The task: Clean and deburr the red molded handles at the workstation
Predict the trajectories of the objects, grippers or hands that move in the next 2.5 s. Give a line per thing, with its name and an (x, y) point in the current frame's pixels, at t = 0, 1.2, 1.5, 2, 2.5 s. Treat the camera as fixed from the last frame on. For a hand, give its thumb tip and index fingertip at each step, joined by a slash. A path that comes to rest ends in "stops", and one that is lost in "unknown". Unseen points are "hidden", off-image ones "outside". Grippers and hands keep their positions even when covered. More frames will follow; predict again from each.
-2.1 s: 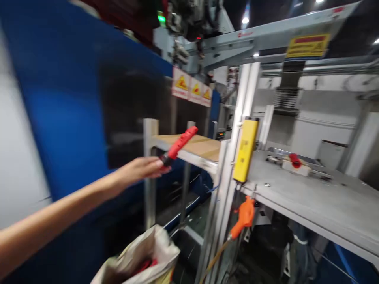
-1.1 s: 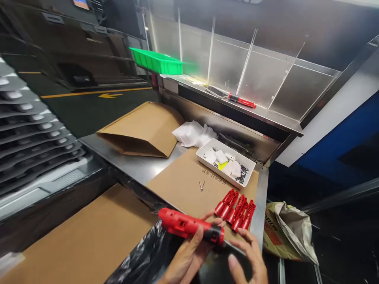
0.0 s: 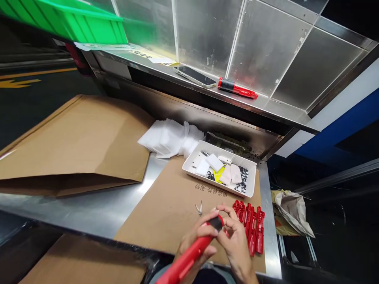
red molded handle with black grip: (191, 254) (201, 194) (200, 189) (210, 186) (212, 174)
left hand: (212, 247)/(213, 235) (199, 190)/(210, 190) (207, 189)/(213, 187) (210, 183)/(218, 186) (217, 169)/(223, 172)
right hand: (212, 228)/(209, 231) (216, 212)/(210, 212) (219, 206)/(214, 192) (217, 203)/(213, 194) (225, 193)/(224, 182)

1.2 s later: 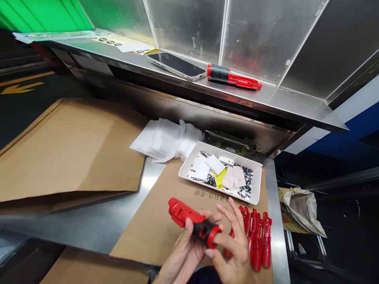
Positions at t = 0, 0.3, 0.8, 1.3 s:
red molded handle with black grip: (193, 222) (191, 215) (205, 206) (208, 192)
left hand: (190, 218)/(205, 214) (200, 215)/(209, 208) (205, 203)/(216, 204) (213, 185)/(222, 186)
right hand: (211, 249)/(205, 245) (215, 241)/(210, 215) (214, 229)/(210, 217) (223, 217)/(223, 201)

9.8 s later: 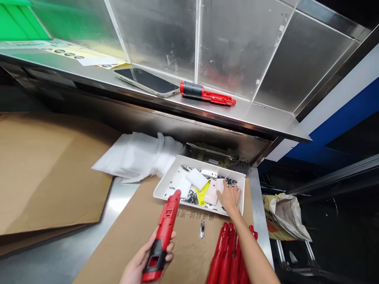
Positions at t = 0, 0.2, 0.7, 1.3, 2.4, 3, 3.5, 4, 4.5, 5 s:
red molded handle with black grip: (163, 235) (173, 221) (193, 204) (192, 209) (179, 201) (190, 204) (198, 206) (191, 216) (202, 214) (208, 213)
pinkish-white wiping cloth: (220, 187) (228, 178) (224, 219) (199, 233) (186, 230) (201, 205) (209, 189) (202, 237) (219, 200) (230, 176)
left hand: (167, 234)/(170, 224) (175, 222)/(181, 218) (191, 202)/(202, 198) (187, 208)/(193, 193) (182, 197)/(184, 189) (189, 198)/(194, 188) (193, 196)/(192, 193) (194, 203)/(195, 196) (203, 206)/(205, 198) (203, 205)/(201, 198)
right hand: (218, 189)/(223, 181) (229, 183)/(228, 176) (232, 215)/(228, 193) (199, 240)/(200, 214) (191, 214)/(189, 195) (201, 201)/(199, 186) (202, 214)/(200, 197) (207, 215)/(206, 195) (216, 209)/(216, 190) (218, 204)/(219, 186)

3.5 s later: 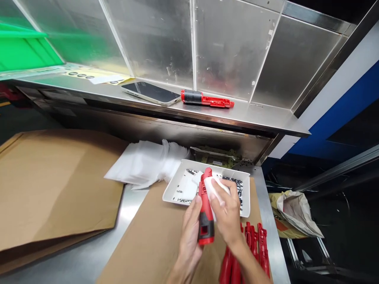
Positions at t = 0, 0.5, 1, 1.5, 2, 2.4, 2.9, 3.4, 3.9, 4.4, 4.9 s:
red molded handle with black grip: (206, 207) (200, 217) (211, 213) (216, 213) (206, 219) (219, 216) (216, 209) (215, 206) (213, 212) (216, 223) (213, 226)
pinkish-white wiping cloth: (216, 190) (212, 234) (225, 199) (234, 176) (224, 214) (237, 179) (228, 206) (225, 224) (225, 202) (239, 187) (240, 197)
left hand: (201, 198)/(200, 195) (202, 205)/(202, 198) (211, 206)/(212, 199) (210, 205)/(209, 199) (212, 203)/(213, 200) (218, 202)/(219, 196) (226, 220)/(220, 199) (224, 219)/(219, 199) (225, 216)/(218, 199) (220, 227)/(215, 202) (207, 210)/(211, 204)
right hand: (211, 214)/(207, 198) (215, 214)/(212, 195) (223, 207)/(222, 191) (225, 203)/(225, 186) (226, 210)/(224, 194) (230, 204)/(230, 186) (227, 209)/(226, 191) (227, 208)/(223, 193) (226, 202)/(222, 185) (235, 206)/(233, 188) (234, 211)/(233, 193)

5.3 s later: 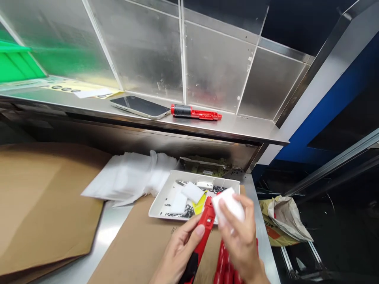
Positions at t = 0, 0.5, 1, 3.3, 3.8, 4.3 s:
red molded handle with black grip: (200, 239) (209, 237) (193, 240) hidden outside outside
pinkish-white wiping cloth: (227, 206) (228, 195) (205, 242) hidden (297, 254) (297, 254)
left hand: (206, 224)/(211, 208) (202, 223)/(207, 212) (193, 222)/(199, 213) unknown
right hand: (224, 225)/(218, 208) (224, 214)/(223, 196) (216, 223)/(213, 207) unknown

